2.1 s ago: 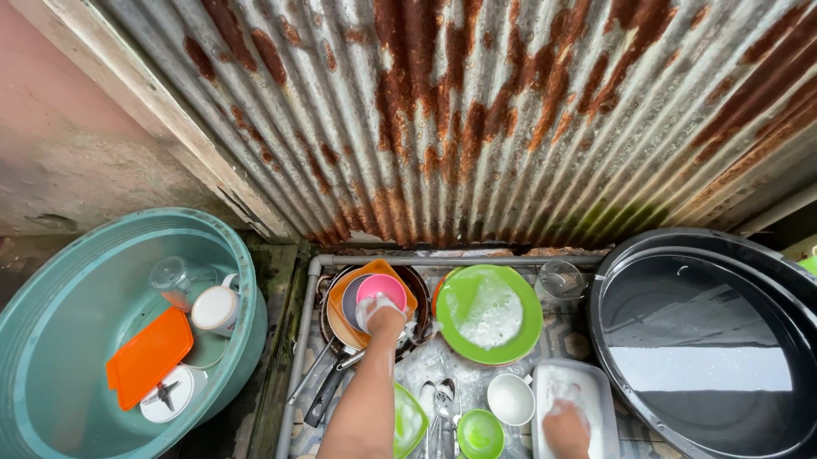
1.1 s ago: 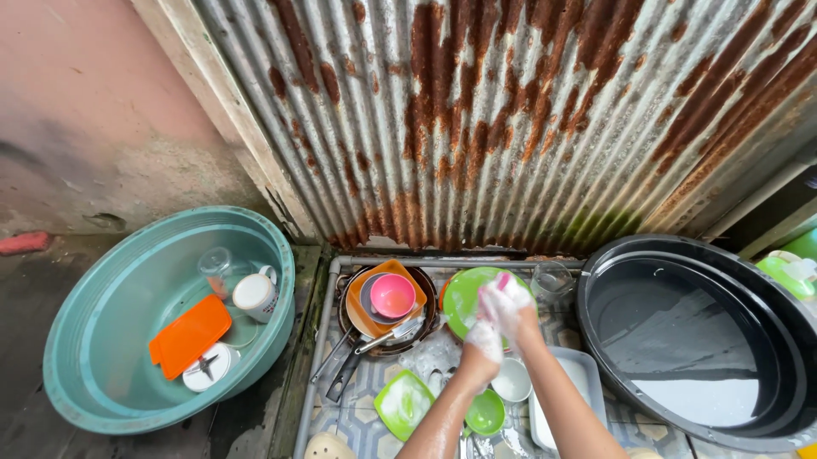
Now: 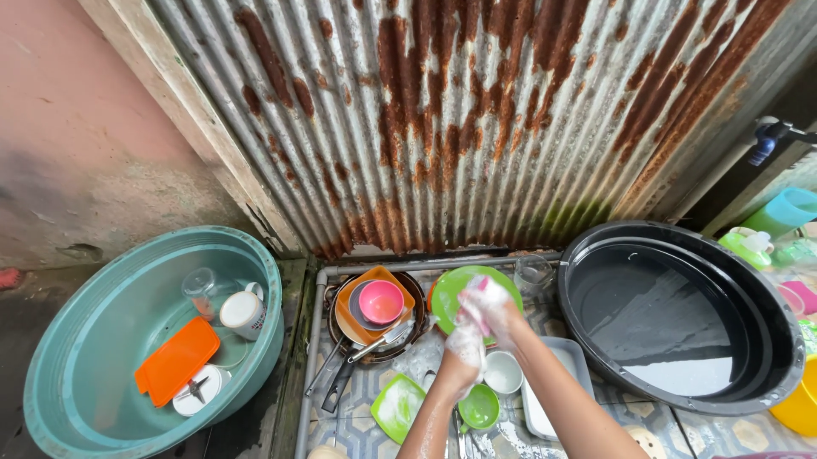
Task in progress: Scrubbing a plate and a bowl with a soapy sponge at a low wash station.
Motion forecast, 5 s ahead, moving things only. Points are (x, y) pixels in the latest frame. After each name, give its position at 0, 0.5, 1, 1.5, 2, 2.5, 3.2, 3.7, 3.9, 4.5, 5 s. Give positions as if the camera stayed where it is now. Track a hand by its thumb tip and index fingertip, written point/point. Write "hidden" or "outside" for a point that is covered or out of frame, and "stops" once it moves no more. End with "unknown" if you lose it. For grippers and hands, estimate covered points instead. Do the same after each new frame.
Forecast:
pink soapy sponge: (480, 297) (488, 290) (480, 306) (488, 288) (475, 311) (471, 323) (459, 338) (449, 353) (450, 346) (469, 363) (490, 304)
metal spoon: hidden hidden hidden hidden (472, 290) (464, 293) (437, 312) (415, 316) (426, 310) (390, 330) hidden
left hand: (475, 329)/(485, 332) (483, 333)/(488, 345) (478, 338)/(484, 344) (481, 341)/(486, 349) (478, 337)/(487, 336) (470, 343)/(481, 335) (437, 314)/(447, 312) (418, 306)/(427, 310) (431, 309)/(439, 313) (373, 313)/(383, 310) (484, 345)/(484, 342)
right hand: (465, 292)/(466, 290) (476, 280)/(478, 283) (469, 291)/(471, 291) (477, 278)/(478, 284) (467, 296)/(463, 296) (459, 309)/(458, 306) (445, 321)/(442, 326) (431, 342)/(433, 347) (432, 331)/(432, 331) (451, 366)/(456, 364) (480, 297)/(478, 297)

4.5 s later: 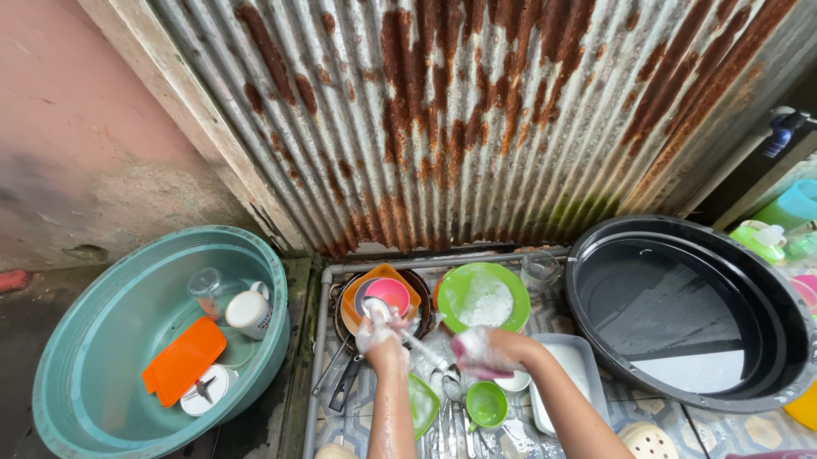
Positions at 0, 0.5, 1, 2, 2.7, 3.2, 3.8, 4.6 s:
pink soapy sponge: (472, 354) (493, 296) (492, 294) (485, 293) (483, 293) (494, 284) (486, 294) (464, 326)
metal spoon: (393, 324) hidden hidden hidden hidden hidden hidden (441, 307)
left hand: (377, 307)/(386, 304) (487, 337)/(488, 334) (485, 336)/(492, 344) (485, 335)/(491, 344) (483, 328)/(490, 339) (485, 328)/(492, 341) (484, 332)/(491, 341) (443, 306)/(454, 318)
right hand: (455, 358)/(460, 356) (483, 290)/(481, 289) (481, 286)/(485, 285) (475, 283)/(479, 283) (474, 280)/(476, 282) (483, 275)/(485, 278) (477, 281)/(479, 282) (452, 324)/(450, 309)

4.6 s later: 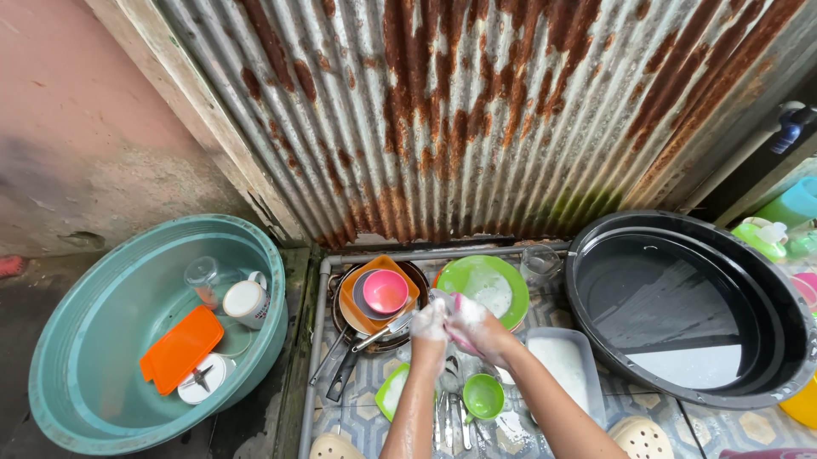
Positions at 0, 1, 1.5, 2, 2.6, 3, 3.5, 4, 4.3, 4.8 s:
pink soapy sponge: (460, 323) (537, 338) (547, 365) (545, 360) (541, 354) (449, 309) (454, 327) (459, 325) (461, 329) (456, 323)
small pink bowl: (386, 291) (386, 291) (386, 291) (371, 297) (365, 277) (440, 317) (461, 326) (460, 330) (461, 336) (454, 331)
left hand: (438, 303)/(449, 314) (412, 337)/(417, 334) (388, 321)/(379, 312) (340, 289)/(353, 292) (362, 285)/(353, 268) (424, 310)/(428, 309) (450, 311)/(459, 310) (445, 305)/(462, 304) (445, 313)/(457, 310) (432, 312)/(450, 307)
right hand: (448, 321)/(446, 305) (527, 333)/(535, 335) (539, 398)/(551, 394) unknown

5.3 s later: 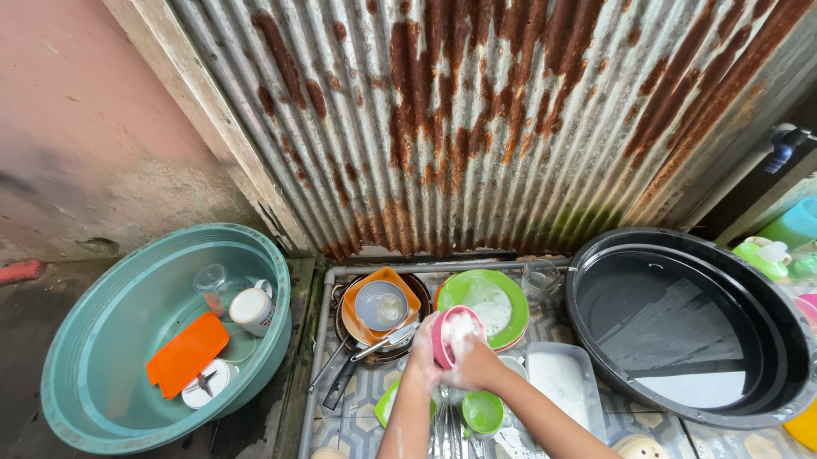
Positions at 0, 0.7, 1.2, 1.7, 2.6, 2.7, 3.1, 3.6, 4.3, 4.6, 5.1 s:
pink soapy sponge: (460, 330) (485, 333) (452, 316) (471, 289) (502, 294) (499, 300) (441, 321) (470, 299) (488, 292) (444, 307) (477, 293)
small pink bowl: (457, 337) (460, 336) (447, 331) (461, 327) (479, 326) (486, 340) (439, 339) (459, 328) (476, 335) (441, 331) (458, 324)
left hand: (438, 311)/(458, 311) (436, 309)/(464, 307) (428, 304)/(446, 313) (425, 302)/(441, 296) (475, 318)/(476, 306) (503, 339)/(490, 319) (429, 313)/(440, 311) (421, 309)/(436, 319) (434, 307)/(453, 321) (422, 311)/(436, 311) (417, 307)/(431, 317)
right hand: (444, 373)/(442, 350) (461, 351)/(448, 314) (438, 324)/(444, 321) (456, 296)/(453, 290) (490, 281)/(484, 285) (489, 287)/(486, 291) (433, 324)/(434, 310) (459, 310)/(454, 290) (476, 282)/(473, 288) (432, 316)/(437, 307) (468, 298)/(458, 288)

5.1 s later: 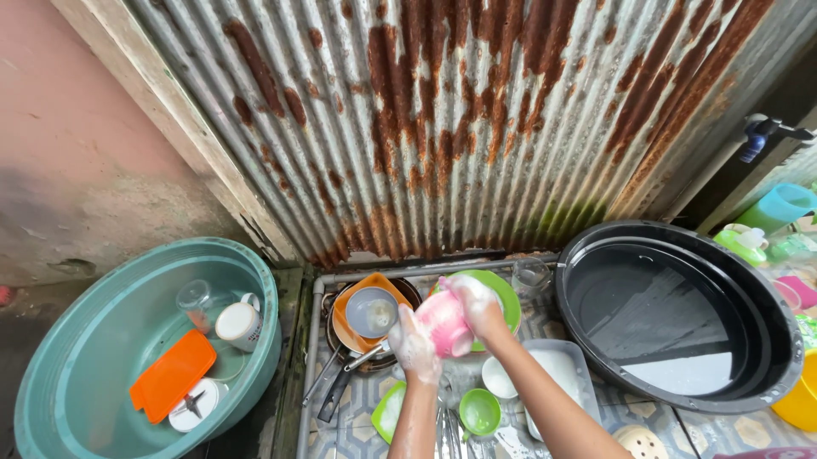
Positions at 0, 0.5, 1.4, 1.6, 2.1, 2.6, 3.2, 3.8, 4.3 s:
pink soapy sponge: (461, 291) (477, 301) (455, 318) (433, 314) (448, 307) (443, 315) (475, 335) (457, 328) (448, 338)
small pink bowl: (444, 323) (441, 317) (437, 326) (428, 328) (430, 323) (417, 324) (439, 322) (456, 335) (453, 341)
left hand: (402, 308)/(417, 317) (399, 309)/(418, 304) (419, 321)/(434, 307) (413, 315)/(429, 304) (403, 314)/(428, 298) (387, 310)/(409, 298) (407, 311)/(427, 297) (437, 306)/(457, 306) (433, 312)/(451, 313)
right hand: (452, 296)/(442, 287) (457, 282)/(447, 285) (436, 329)/(434, 307) (420, 336)/(416, 323) (428, 322)/(432, 304) (434, 337)/(424, 323) (469, 302)/(445, 302) (437, 369)/(442, 357) (431, 376)/(433, 340)

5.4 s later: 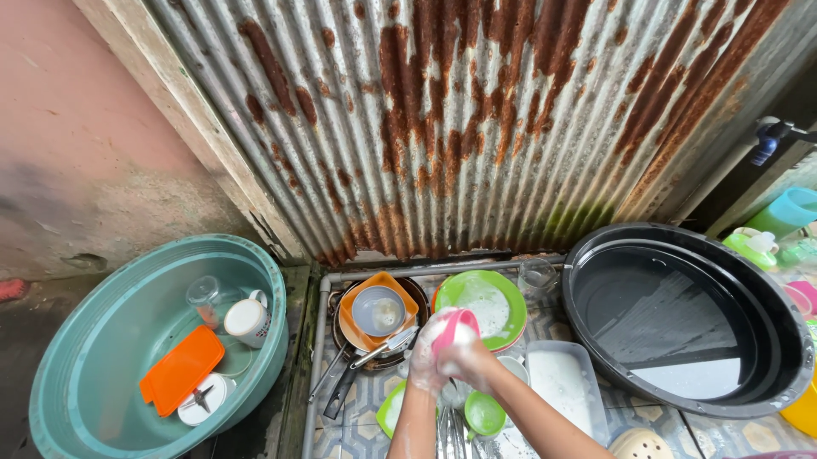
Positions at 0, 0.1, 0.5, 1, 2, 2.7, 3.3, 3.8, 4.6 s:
pink soapy sponge: (458, 333) (457, 329) (460, 330) (460, 329) (463, 327) (447, 346) (460, 333) (452, 327) (448, 340)
left hand: (438, 319)/(453, 312) (436, 318)/(452, 311) (440, 318)/(454, 311) (437, 319)/(456, 312) (437, 317)/(458, 312) (433, 321)/(451, 320) (421, 319)/(450, 309) (419, 314)/(444, 309) (427, 312)/(446, 313)
right hand: (439, 365)/(434, 355) (440, 359)/(439, 349) (440, 358)/(437, 344) (445, 352)/(441, 337) (447, 343)/(449, 322) (430, 369)/(436, 347) (445, 347)/(450, 330) (439, 352)/(438, 336) (436, 380)/(435, 348)

